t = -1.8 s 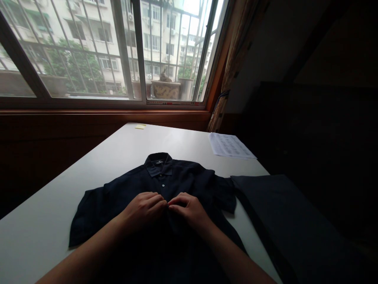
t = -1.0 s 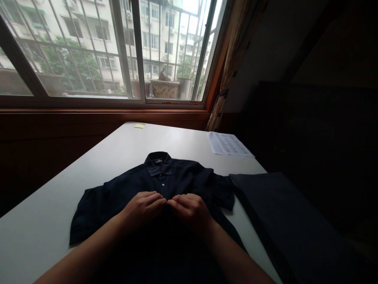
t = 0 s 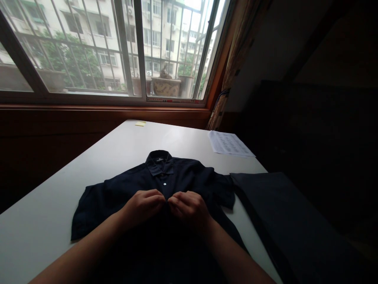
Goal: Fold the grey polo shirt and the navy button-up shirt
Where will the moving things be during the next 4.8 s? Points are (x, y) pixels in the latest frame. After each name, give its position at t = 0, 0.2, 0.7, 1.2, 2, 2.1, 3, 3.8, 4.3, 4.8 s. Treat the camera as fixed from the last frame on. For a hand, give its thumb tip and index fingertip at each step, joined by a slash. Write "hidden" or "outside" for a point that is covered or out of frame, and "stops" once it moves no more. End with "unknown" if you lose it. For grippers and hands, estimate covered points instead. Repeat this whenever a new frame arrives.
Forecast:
left hand: (162, 204)/(166, 204) (163, 204)/(166, 205) (162, 204)/(165, 205) (162, 204)/(163, 206) (162, 206)/(165, 205) (163, 205)/(165, 205) (162, 205)/(163, 204) (161, 205)/(163, 204) (162, 202)/(163, 201) (160, 203)/(166, 190)
right hand: (172, 205)/(168, 204) (171, 205)/(168, 205) (172, 205)/(168, 205) (172, 206)/(168, 205) (171, 205)/(168, 204) (171, 205)/(168, 204) (171, 204)/(169, 204) (172, 205)/(168, 203) (173, 200)/(170, 199) (182, 199)/(177, 187)

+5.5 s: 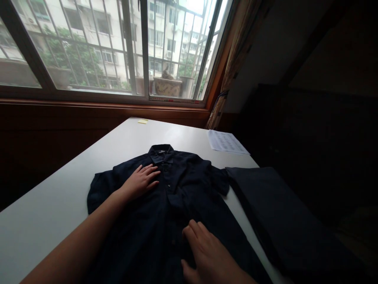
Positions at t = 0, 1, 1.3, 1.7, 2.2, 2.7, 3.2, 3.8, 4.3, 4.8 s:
left hand: (158, 183)/(161, 173) (167, 207)/(167, 207) (169, 211)/(172, 209) (170, 210)/(173, 209) (170, 210)/(167, 211) (173, 208)/(169, 210) (173, 209)/(169, 211) (174, 207)/(175, 206) (174, 207)/(175, 207) unknown
right hand: (185, 262)/(182, 236) (180, 219)/(179, 214) (181, 216)/(181, 213) (182, 207)/(181, 211) (191, 207)/(185, 207) (182, 204)/(182, 209) (180, 205)/(180, 210) (182, 203)/(183, 214) (181, 207)/(178, 212) (181, 208)/(177, 208)

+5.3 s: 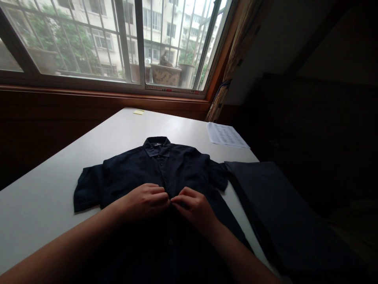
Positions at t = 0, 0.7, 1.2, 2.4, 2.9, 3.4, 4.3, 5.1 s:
navy button-up shirt: (169, 207) (169, 208) (169, 206) (165, 201) (158, 193) (158, 196) (159, 193) (160, 191)
left hand: (168, 206)/(165, 206) (166, 206)/(165, 206) (164, 207)/(165, 207) (160, 185)/(162, 186) (154, 165)/(161, 161) (158, 197)/(161, 195) (161, 196)/(162, 197) (160, 195)/(165, 194)
right hand: (175, 204)/(170, 202) (176, 205)/(171, 205) (175, 206)/(171, 205) (176, 231)/(179, 220) (170, 248)/(159, 246) (175, 247)/(174, 248) (175, 190)/(173, 186) (174, 191)/(174, 187)

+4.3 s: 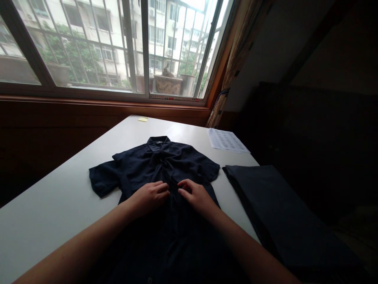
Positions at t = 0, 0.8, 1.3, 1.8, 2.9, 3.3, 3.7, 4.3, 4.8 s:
left hand: (167, 197)/(168, 198) (166, 196)/(170, 195) (167, 197)/(175, 195) unknown
right hand: (180, 191)/(178, 188) (179, 192)/(179, 189) (178, 196)/(180, 189) (177, 194)/(181, 190) (177, 195)/(181, 192) (178, 196)/(180, 194) (177, 197)/(179, 195) (179, 194)/(177, 196) (175, 195)/(174, 194)

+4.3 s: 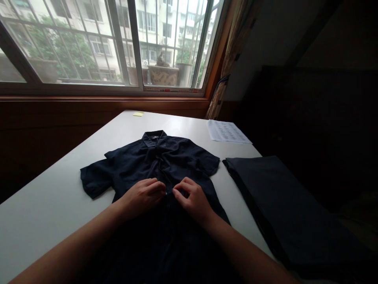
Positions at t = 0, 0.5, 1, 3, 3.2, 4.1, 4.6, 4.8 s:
right hand: (175, 191)/(173, 194) (171, 193)/(170, 192) (172, 190)/(171, 195) (171, 194)/(167, 192) stops

